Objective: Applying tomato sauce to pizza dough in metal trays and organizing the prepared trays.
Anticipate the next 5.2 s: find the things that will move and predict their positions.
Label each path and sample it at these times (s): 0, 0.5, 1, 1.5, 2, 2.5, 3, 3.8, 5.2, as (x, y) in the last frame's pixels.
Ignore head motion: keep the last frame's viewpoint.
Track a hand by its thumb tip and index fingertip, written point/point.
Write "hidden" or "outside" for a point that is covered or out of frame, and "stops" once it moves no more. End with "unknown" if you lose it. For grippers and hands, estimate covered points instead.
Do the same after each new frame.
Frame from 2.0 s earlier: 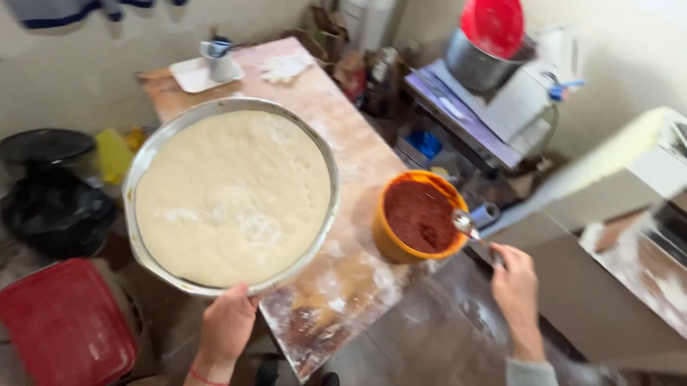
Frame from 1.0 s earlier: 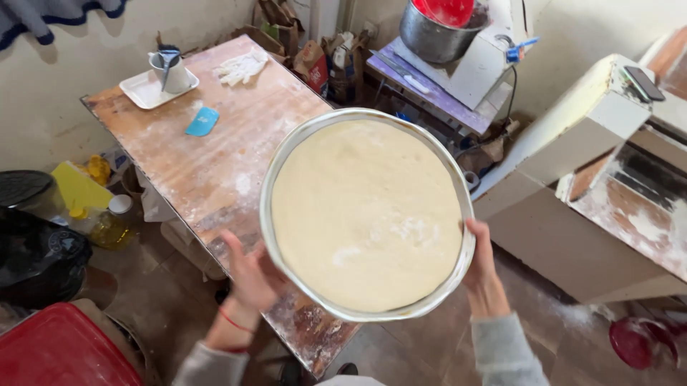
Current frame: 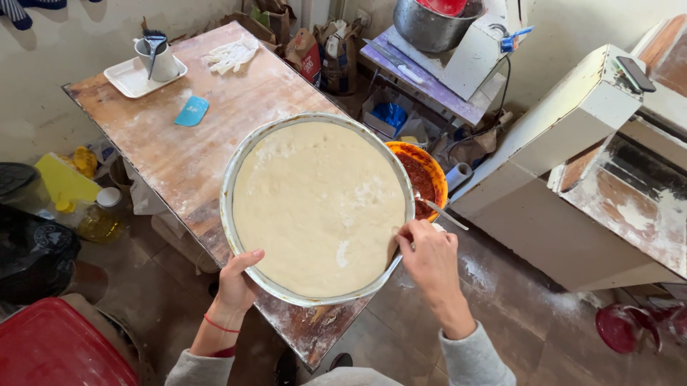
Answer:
silver round tray with pizza dough: (317, 209) (330, 207) (335, 205) (310, 208) (302, 222) (271, 227) (271, 232) (362, 220) (397, 207)
metal spoon: (435, 208) (435, 208) (435, 208) (441, 210) (423, 197) (423, 167) (403, 180) (366, 156) (352, 186)
left hand: (256, 253)/(266, 226) (266, 249)/(279, 228) (266, 245)/(285, 227) (232, 245)/(252, 227) (209, 249)/(240, 232) (170, 258)/(205, 232) (173, 262)/(210, 238) (275, 219)/(308, 208) (300, 175)/(340, 172)
right hand: (397, 237)/(404, 235) (423, 240)/(407, 219) (436, 240)/(413, 223) (461, 220)/(463, 200) (440, 214)/(437, 195) (443, 182)/(428, 169) (415, 192)/(412, 181) (410, 178)/(383, 165) (380, 189)/(362, 183)

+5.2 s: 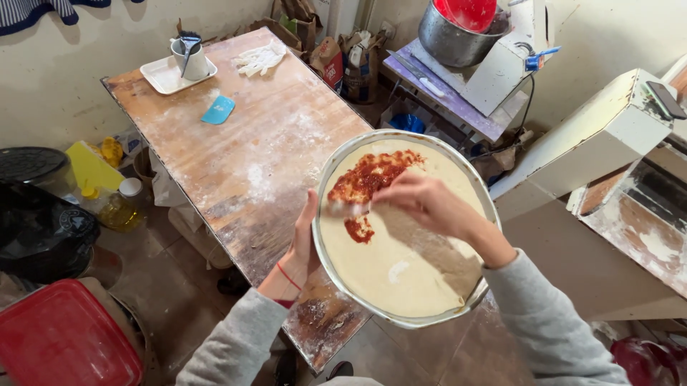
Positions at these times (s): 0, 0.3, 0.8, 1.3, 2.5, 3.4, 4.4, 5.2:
silver round tray with pizza dough: (406, 227) (398, 221) (400, 216) (398, 212) (324, 209) (264, 210) (333, 236) (350, 266)
metal spoon: (363, 208) (424, 183) (423, 172) (417, 252) (475, 159) (426, 231) (421, 178) (362, 159)
left hand: (310, 192)/(349, 189) (295, 172)/(342, 174) (299, 158)/(343, 161) (297, 149)/(345, 154) (214, 175)/(264, 169) (155, 229)/(196, 195) (222, 208)/(271, 200) (238, 208)/(291, 210)
right hand: (389, 209)/(372, 202) (453, 189)/(435, 179) (450, 180)/(431, 168) (442, 248)/(420, 242) (506, 165)/(483, 156) (439, 237)/(423, 229) (472, 186)/(446, 180) (385, 156)/(368, 148)

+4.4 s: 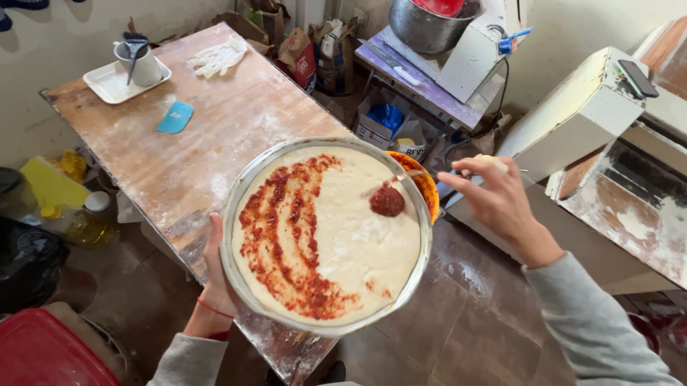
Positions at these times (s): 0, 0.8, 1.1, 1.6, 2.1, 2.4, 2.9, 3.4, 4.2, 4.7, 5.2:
silver round tray with pizza dough: (326, 236) (345, 265) (317, 224) (318, 204) (320, 210) (317, 211) (330, 228) (328, 221) (334, 217) (344, 224) (347, 223)
metal spoon: (416, 174) (355, 155) (421, 187) (410, 162) (403, 176) (394, 214) (385, 152) (394, 249) (394, 259) (367, 192) (361, 206)
left hand: (209, 212)/(261, 200) (227, 210)/(282, 210) (191, 212)/(247, 193) (189, 208)/(241, 182) (194, 202)/(246, 181) (194, 200)/(247, 180) (208, 194)/(261, 186) (208, 184)/(262, 173) (219, 176)/(275, 170) (231, 176)/(284, 170) (236, 174)/(287, 169)
right hand: (469, 181)/(443, 176) (379, 151)/(360, 144) (452, 187)/(435, 181) (442, 176)/(427, 157) (435, 180)/(417, 169) (424, 203)/(406, 196) (413, 165)/(394, 154) (429, 241)/(406, 239) (419, 253)/(397, 250) (414, 191)/(390, 178) (393, 209)/(371, 198)

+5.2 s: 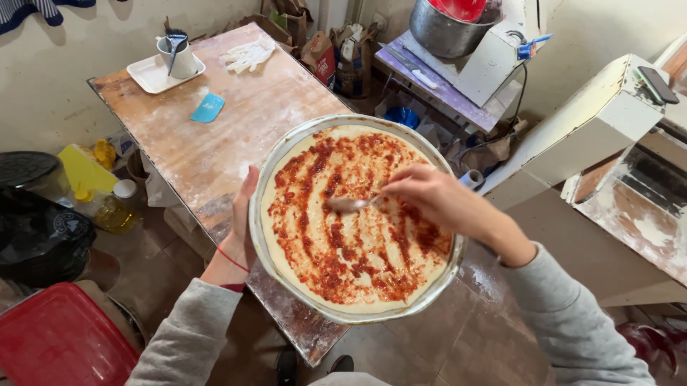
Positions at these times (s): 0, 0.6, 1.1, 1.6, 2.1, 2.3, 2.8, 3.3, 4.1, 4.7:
silver round tray with pizza dough: (356, 218) (361, 221) (359, 230) (379, 233) (412, 240) (452, 242) (551, 255) (670, 261) outside outside
metal spoon: (370, 200) (375, 250) (425, 173) (351, 217) (564, 204) (543, 239) (686, 297) outside outside outside
left hand: (250, 165)/(299, 163) (263, 169)/(307, 166) (263, 193)/(306, 191) (287, 199)/(322, 191) (325, 199)/(362, 199) (371, 193)/(404, 198) (492, 187)/(515, 198) (612, 182)/(630, 200) outside outside
right hand: (402, 204)/(380, 193) (398, 243)/(377, 240) (438, 184)/(435, 171) (386, 231)/(367, 223) (589, 238)/(584, 219) (579, 276)/(558, 250) outside outside outside outside

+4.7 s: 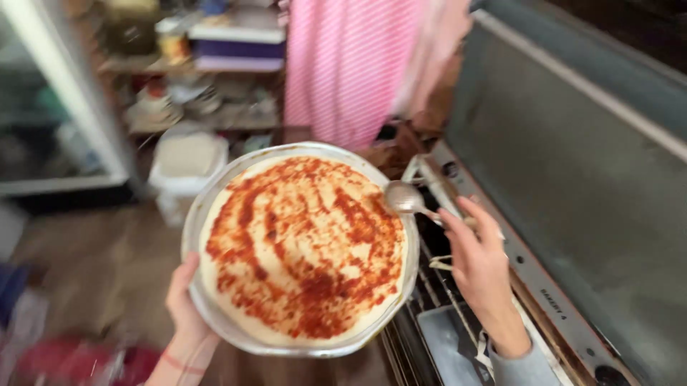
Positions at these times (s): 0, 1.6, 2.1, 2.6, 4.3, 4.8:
silver round tray with pizza dough: (301, 249) outside hidden hidden hidden hidden
metal spoon: (428, 212) hidden outside hidden hidden hidden
left hand: (189, 258)/(219, 238) outside (559, 26)/(569, 45) unknown

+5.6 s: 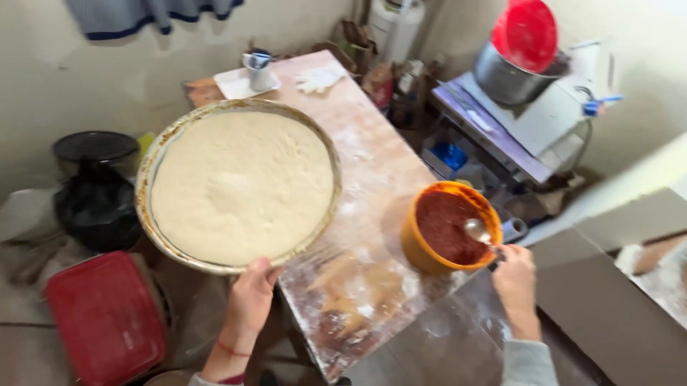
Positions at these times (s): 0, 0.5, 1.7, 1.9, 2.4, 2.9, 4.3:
metal spoon: (488, 242) (475, 238) (475, 238) (475, 238) (475, 238) (475, 238) (441, 227)
stained round tray with pizza dough: (238, 186) (340, 197) (350, 192) (354, 194) (355, 197) (354, 197) (322, 223)
left hand: (260, 261)/(266, 246) (357, 288)/(363, 265) (301, 247)/(310, 226) (303, 249)/(312, 229) (302, 249)/(310, 226) (299, 247)/(309, 227) (226, 241)/(264, 227)
right hand: (505, 261)/(499, 245) (435, 259)/(425, 242) (407, 252)/(413, 251) (412, 247)/(418, 251) (431, 246)/(427, 241) (433, 259)/(429, 239) (448, 233)/(443, 220)

